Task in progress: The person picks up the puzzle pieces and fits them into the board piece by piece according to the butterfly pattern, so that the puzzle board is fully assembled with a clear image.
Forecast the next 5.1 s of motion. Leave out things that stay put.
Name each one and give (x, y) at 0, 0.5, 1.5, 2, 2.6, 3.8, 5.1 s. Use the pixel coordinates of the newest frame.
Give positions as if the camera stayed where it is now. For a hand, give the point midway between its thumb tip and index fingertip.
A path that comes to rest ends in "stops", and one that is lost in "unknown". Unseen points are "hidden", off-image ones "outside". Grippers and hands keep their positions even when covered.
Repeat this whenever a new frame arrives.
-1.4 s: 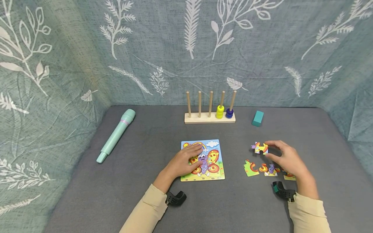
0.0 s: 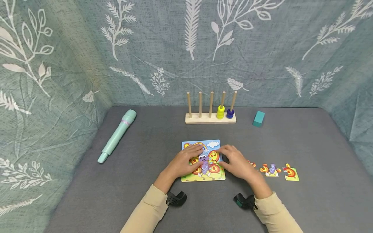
green corner puzzle piece: (252, 164) (252, 164) (252, 164) (252, 164) (251, 168) (248, 166) (196, 171)
right hand: (208, 156) (207, 156) (206, 157) (206, 156) (232, 160) (238, 166) (190, 172)

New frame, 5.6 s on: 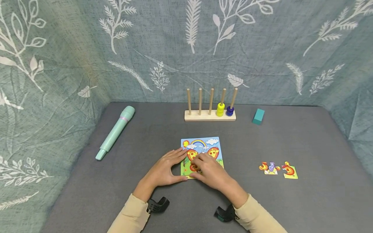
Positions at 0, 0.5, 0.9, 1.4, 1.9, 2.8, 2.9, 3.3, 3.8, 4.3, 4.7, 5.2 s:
purple butterfly-body puzzle piece: (270, 168) (270, 168) (270, 168) (270, 168) (270, 168) (270, 167) (270, 167) (270, 168) (268, 167) (254, 167) (236, 165) (213, 166)
right hand: (183, 168) (184, 169) (185, 168) (186, 168) (212, 161) (261, 165) (261, 166) (261, 166) (260, 165) (246, 166) (229, 165) (207, 164)

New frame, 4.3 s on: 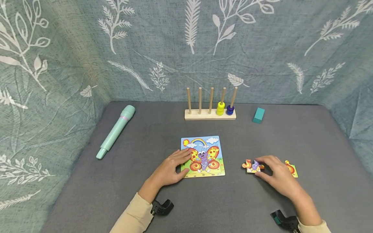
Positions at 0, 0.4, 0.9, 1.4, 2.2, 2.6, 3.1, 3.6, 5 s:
purple butterfly-body puzzle piece: (253, 166) (236, 165) (213, 165) (203, 167) (203, 167) (203, 167) (204, 166) stops
right hand: (246, 165) (228, 164) (207, 164) (197, 165) (197, 166) (197, 165) (197, 165) (199, 165) (274, 162)

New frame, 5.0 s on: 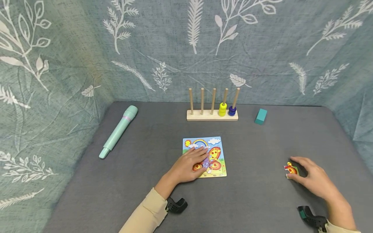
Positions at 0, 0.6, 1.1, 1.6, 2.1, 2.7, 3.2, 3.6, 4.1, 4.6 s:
red wing-spot corner puzzle piece: (292, 170) (292, 169) (289, 164) (271, 164) (242, 166) (217, 165) (214, 165) stops
right hand: (276, 164) (280, 168) (279, 164) (261, 164) (233, 165) (210, 165) (208, 165) stops

